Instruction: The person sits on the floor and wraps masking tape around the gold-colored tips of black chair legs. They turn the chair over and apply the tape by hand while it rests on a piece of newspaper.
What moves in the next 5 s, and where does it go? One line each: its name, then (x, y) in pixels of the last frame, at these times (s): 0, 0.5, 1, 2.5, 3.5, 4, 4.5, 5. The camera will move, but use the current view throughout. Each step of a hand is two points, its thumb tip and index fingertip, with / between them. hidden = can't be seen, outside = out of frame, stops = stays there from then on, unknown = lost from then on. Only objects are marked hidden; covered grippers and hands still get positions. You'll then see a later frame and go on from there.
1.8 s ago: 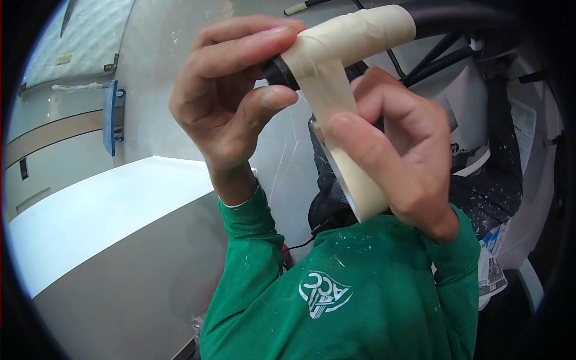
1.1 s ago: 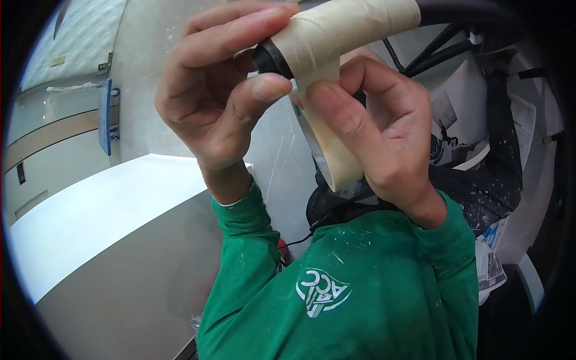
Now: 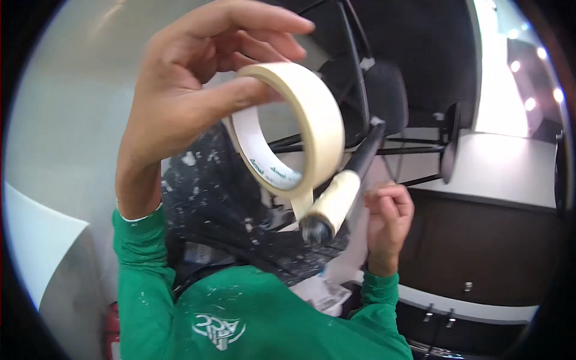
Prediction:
black bar stool with gold-tipped legs: (360, 126) (360, 126) (360, 126) (431, 158) (395, 140) (391, 135) (375, 135) (340, 87)
roll of cream masking tape: (286, 129) (383, 140) (409, 184) (285, 252) (270, 175) (277, 200) (292, 174) (275, 171)
left hand: (274, 88)/(297, 29) (354, 62)/(377, 14) (285, 169)/(296, 136) (299, 228)/(320, 191) (259, 185)/(282, 166) (259, 185)/(324, 147) (261, 135)/(324, 106) (187, 15)/outside
right hand: (379, 199)/(374, 191) (467, 165)/(398, 161) (443, 229)/(420, 197) (321, 253)/(311, 213) (261, 219)/(262, 207) (283, 209)/(283, 206) (292, 161)/(297, 153) (313, 149)/(323, 147)

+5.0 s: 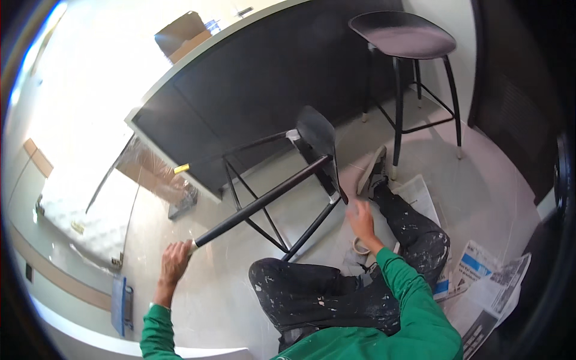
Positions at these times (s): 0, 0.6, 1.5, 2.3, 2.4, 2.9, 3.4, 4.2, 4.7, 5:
black bar stool with gold-tipped legs: (275, 189) (259, 202) (251, 209) (218, 247) (214, 244) (220, 232) (224, 232) (224, 241) (254, 234) (263, 224)
left hand: (189, 251)/(188, 241) (162, 240)/(160, 233) (238, 222)/(228, 221) (209, 273)/(203, 264) (228, 274)/(218, 274) (205, 262)/(206, 266) (192, 272)/(181, 271) (181, 286)/(188, 287) (179, 301)/(177, 303) (207, 252)/(198, 240)
right hand: (347, 212)/(354, 199) (305, 170)/(310, 174) (288, 161)/(285, 162) (222, 214)/(213, 208) (228, 215)/(218, 213) (248, 213)/(245, 208) (242, 225)/(239, 221) (260, 195)/(282, 178) (300, 212)/(314, 193) (359, 246)/(363, 239)

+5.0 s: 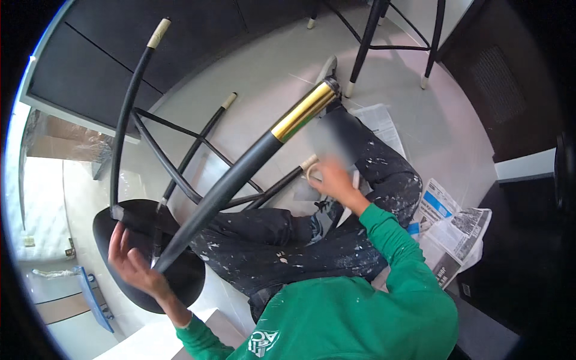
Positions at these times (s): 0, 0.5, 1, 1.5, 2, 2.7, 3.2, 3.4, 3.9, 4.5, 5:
black bar stool with gold-tipped legs: (189, 180) (167, 187) (193, 182) (162, 180) stops
roll of cream masking tape: (317, 175) (308, 170) (399, 194) (371, 189) (339, 192) (296, 200) (297, 199) (292, 197) (287, 198) stops
left hand: (131, 254)/(115, 234) (343, 72)/(317, 98) (269, 145)/(238, 149) (269, 171)/(263, 107) (305, 179)/(297, 168) (267, 132)/(261, 130) (267, 132)/(260, 130) (266, 133)/(260, 131) (267, 134)/(259, 132) (271, 132)/(267, 133) (263, 132)/(258, 98)
right hand: (313, 178)/(317, 170) (305, 180)/(310, 176) (389, 199)/(385, 198) (361, 228)/(364, 196) (329, 228)/(331, 191) (312, 197)/(306, 156) (298, 178)/(321, 176) (295, 176)/(321, 178) (294, 179)/(316, 181) (301, 173)/(322, 178) (298, 169)/(318, 173)

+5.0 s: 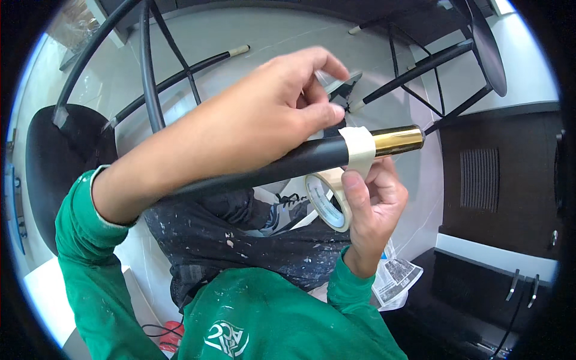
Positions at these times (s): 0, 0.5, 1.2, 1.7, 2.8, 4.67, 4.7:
black bar stool with gold-tipped legs: (153, 117) (192, 160) (210, 179) (163, 146) (163, 146) (161, 104) (157, 101)
roll of cream masking tape: (329, 199) (329, 189) (326, 175) (318, 139) (357, 71) (345, 181) (340, 178)
left hand: (345, 119)/(350, 78) (325, 177)/(342, 134) (356, 185)/(356, 137) (307, 110)/(309, 101) (277, 52)/(319, 10) (344, 160)/(331, 132) (342, 158)/(330, 131)
right hand: (342, 174)/(351, 186) (339, 162)/(346, 171) (337, 149)/(336, 151) (330, 144)/(330, 122) (387, 82)/(387, 34) (363, 184)/(357, 142) (370, 174)/(356, 135)

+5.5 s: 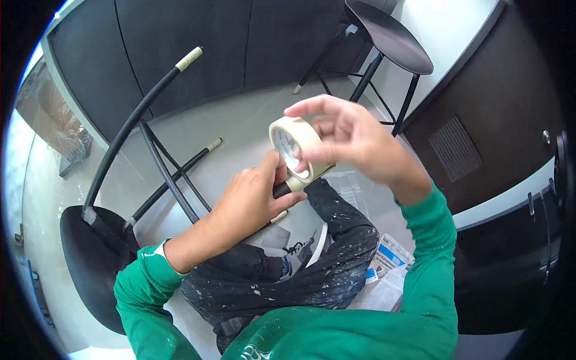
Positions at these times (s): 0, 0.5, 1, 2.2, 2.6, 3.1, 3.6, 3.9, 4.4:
black bar stool with gold-tipped legs: (167, 189) (182, 187) (181, 182) (183, 182) (188, 186) (192, 185) (196, 191) (189, 193) (190, 188)
roll of cream masking tape: (296, 148) (329, 212) (291, 127) (314, 103) (342, 213) (310, 121) (289, 138) (295, 134) (353, 130)
left hand: (302, 198)/(281, 176) (301, 200)/(306, 168) (302, 197)/(287, 178) (302, 199)/(295, 174) (315, 165)/(320, 173) (323, 181)/(309, 162) (319, 187)/(307, 160) (309, 169)/(294, 155) (317, 183)/(322, 174)
right hand: (310, 152)/(293, 114) (344, 227)/(330, 209) (308, 99)/(285, 117) (323, 95)/(295, 104) (360, 227)/(337, 233) (313, 99)/(295, 111) (284, 119)/(277, 133) (296, 111)/(287, 126) (364, 137)/(343, 153)

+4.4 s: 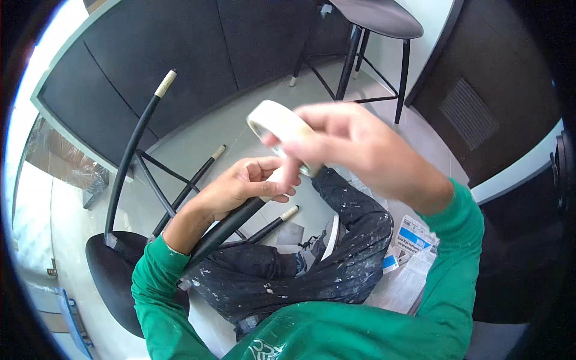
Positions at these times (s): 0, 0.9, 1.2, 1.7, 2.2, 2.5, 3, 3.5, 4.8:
black bar stool with gold-tipped legs: (171, 211) (175, 209) (175, 210) (172, 211) (173, 209) (175, 209) (187, 204) (197, 200) (233, 191)
roll of cream masking tape: (284, 137) (330, 200) (335, 201) (307, 210) (320, 198) (331, 224) (324, 228) (323, 228) (319, 216)
left hand: (288, 187)/(299, 174) (296, 164)/(304, 179) (292, 157)/(301, 182) (292, 159)/(302, 178) (291, 158)/(304, 180) (299, 166)/(306, 189) (300, 173)/(308, 191) (301, 176)/(307, 188) (291, 185)/(289, 166)
right hand: (290, 145)/(283, 162) (328, 163)/(316, 179) (318, 158)/(316, 192) (308, 162)/(306, 176) (295, 156)/(302, 167) (314, 182)/(321, 192) (315, 193)/(322, 202) (315, 196)/(321, 203) (314, 202)/(301, 195)

